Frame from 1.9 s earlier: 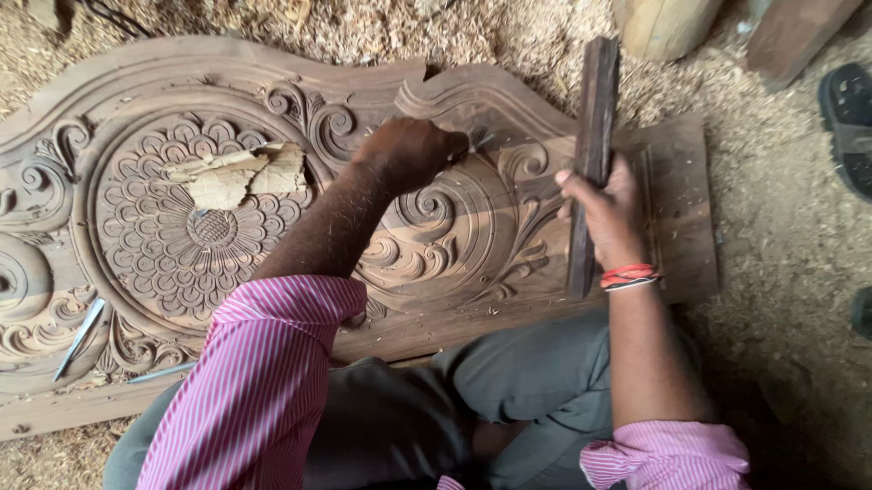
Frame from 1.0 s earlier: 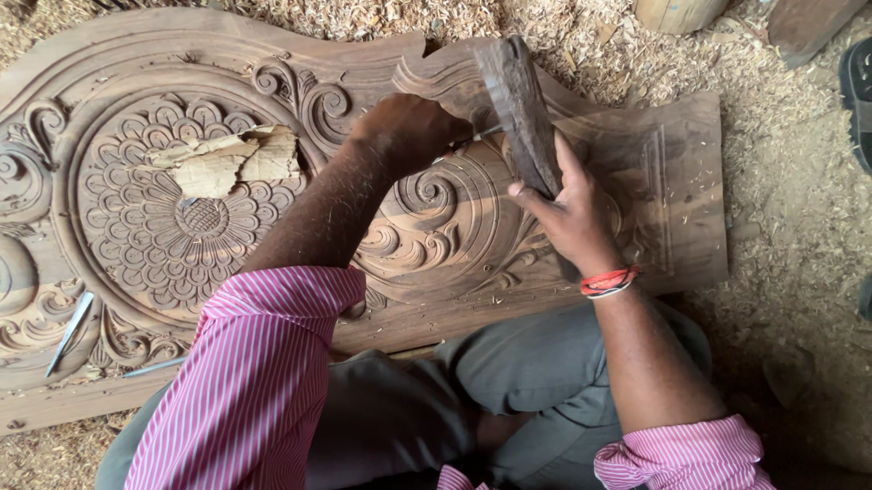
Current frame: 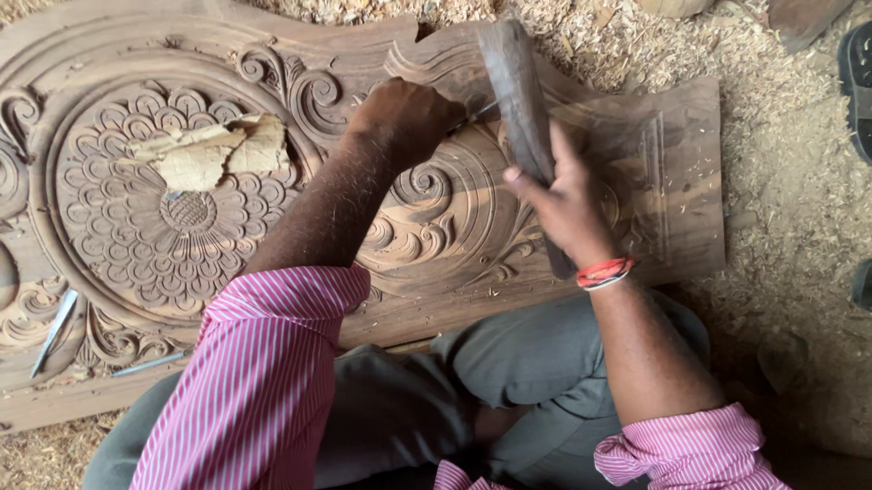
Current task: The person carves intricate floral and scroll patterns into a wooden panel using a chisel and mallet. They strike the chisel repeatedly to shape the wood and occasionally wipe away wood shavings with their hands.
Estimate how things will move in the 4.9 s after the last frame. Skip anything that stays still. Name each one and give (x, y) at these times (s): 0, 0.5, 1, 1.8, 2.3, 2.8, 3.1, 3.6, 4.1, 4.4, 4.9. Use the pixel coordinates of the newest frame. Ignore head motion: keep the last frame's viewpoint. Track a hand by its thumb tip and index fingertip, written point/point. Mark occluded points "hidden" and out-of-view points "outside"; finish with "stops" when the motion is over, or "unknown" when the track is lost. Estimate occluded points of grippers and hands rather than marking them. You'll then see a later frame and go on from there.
dark wooden mallet bar: (530, 147) (546, 140) (562, 134) (539, 141) (553, 149) (573, 147) (564, 147) (553, 145) (556, 146) stops
thin steel carving chisel: (463, 121) (451, 117) (452, 116) (441, 95) (370, 133) (362, 186) (397, 153) (454, 135) (468, 147) stops
left hand: (437, 121)/(446, 120) (424, 122)/(428, 124) (435, 118)/(440, 115) (406, 115)/(418, 110) (374, 141)/(368, 135) (370, 174)/(376, 176) (397, 151)/(391, 142) (444, 149)/(437, 142) (457, 153)/(459, 141) stops
right hand: (504, 170)/(525, 108) (522, 158)/(547, 101) (532, 151)/(552, 99) (516, 165)/(553, 94) (521, 167)/(541, 100) (543, 165)/(564, 103) (533, 163)/(553, 103) (525, 160)/(547, 101) (525, 157)/(558, 97) (523, 156)/(553, 100) (527, 157)/(562, 95)

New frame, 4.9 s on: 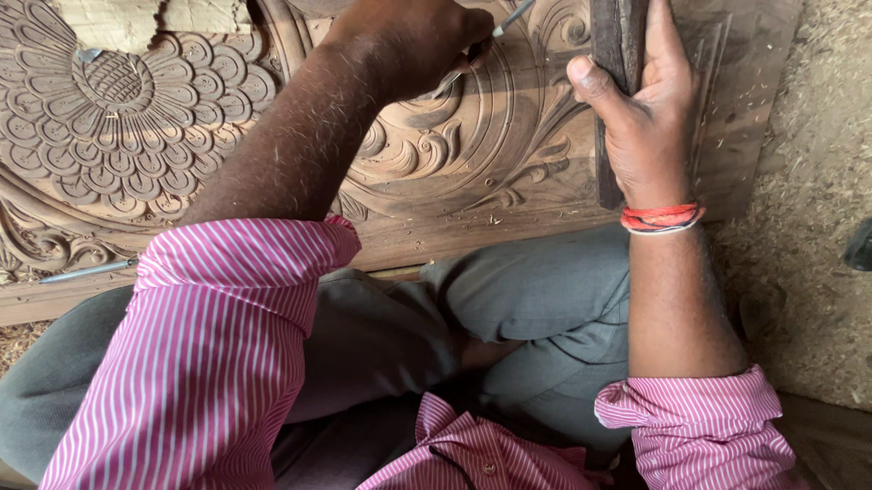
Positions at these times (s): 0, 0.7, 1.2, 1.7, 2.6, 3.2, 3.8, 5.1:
dark wooden mallet bar: (617, 57) (616, 55) (576, 68) (594, 68) (569, 88) (569, 98) (591, 100) (560, 128)
thin steel carving chisel: (485, 44) (495, 55) (494, 53) (480, 78) (479, 67) (482, 73) (484, 74) (482, 97)
left hand: (471, 50)/(473, 42) (467, 52)/(490, 42) (472, 53)/(493, 43) (528, 34)/(520, 25) (524, 31)/(516, 28) (523, 37)/(515, 33) (525, 47)/(516, 45) (539, 77)/(523, 83)
right hand: (575, 62)/outside (566, 56)/outside (538, 90)/(614, 7) (557, 87)/(606, 5) (563, 73)/(613, 10) (572, 78)/(632, 19) (599, 73)/(665, 29) (560, 115)/(588, 76)

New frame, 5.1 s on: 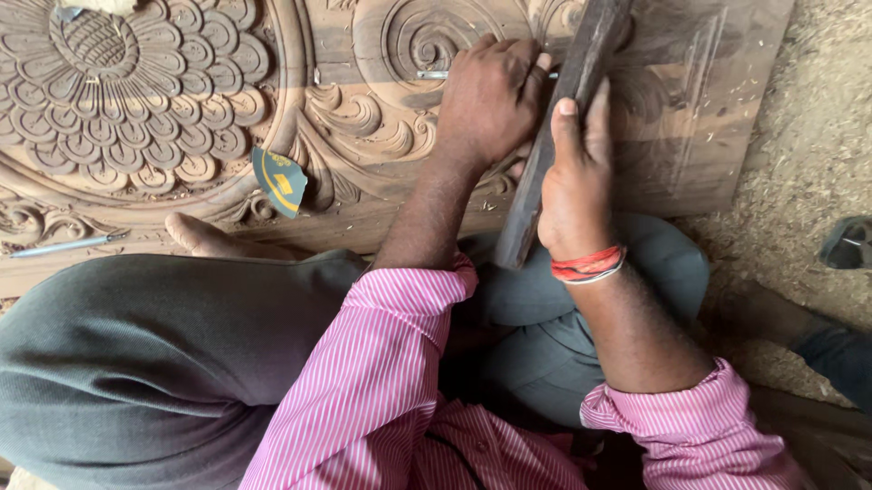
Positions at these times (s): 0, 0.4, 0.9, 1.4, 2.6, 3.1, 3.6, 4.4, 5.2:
dark wooden mallet bar: (568, 112) (569, 107) (600, 88) (629, 93) (625, 81) (626, 73) (627, 72) (638, 64) (634, 63)
thin steel carving chisel: (488, 75) (483, 70) (433, 21) (436, 151) (446, 140) (443, 132) (453, 134) stops
left hand: (549, 57)/(531, 62) (535, 64)/(521, 67) (433, 18)/(439, 21) (405, 123)/(418, 115) (443, 138)/(436, 114) (445, 138)/(426, 106) (462, 136)/(456, 123) stops
right hand: (571, 98)/(598, 59) (584, 96)/(616, 73) (619, 56)/(603, 70) (607, 84)/(614, 81) (592, 74)/(617, 54) (594, 70)/(621, 37) (597, 65)/(624, 33) (618, 47)/(626, 42) (617, 45)/(621, 38)

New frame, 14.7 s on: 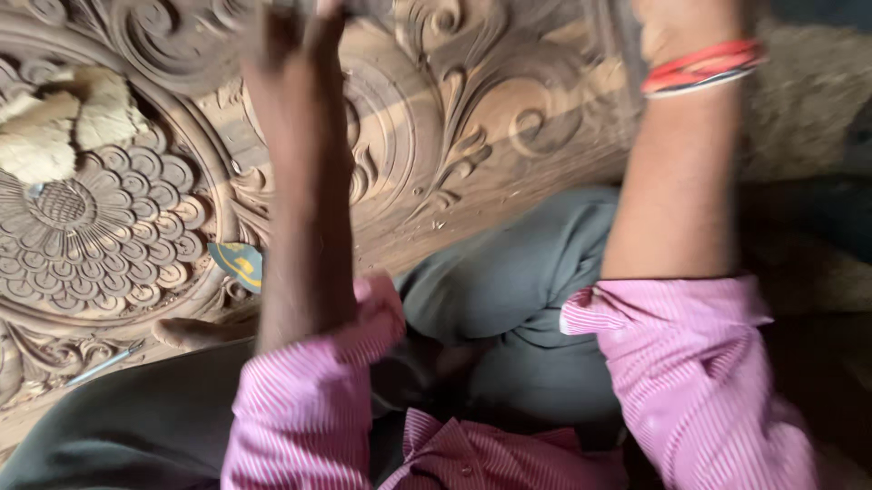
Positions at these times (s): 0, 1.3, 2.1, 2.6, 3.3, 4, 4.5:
dark wooden mallet bar: hidden outside outside outside (640, 29) (621, 64) (612, 62)
thin steel carving chisel: (300, 7) (254, 200) (264, 198) (279, 192) (393, 182) (443, 137) (455, 122)
left hand: (325, 17)/(311, 40) (246, 206)/(245, 184) (258, 201)/(252, 182) (277, 190)/(276, 182) (400, 173)/(394, 151) (449, 127)/(441, 106) (466, 118)/(458, 98)

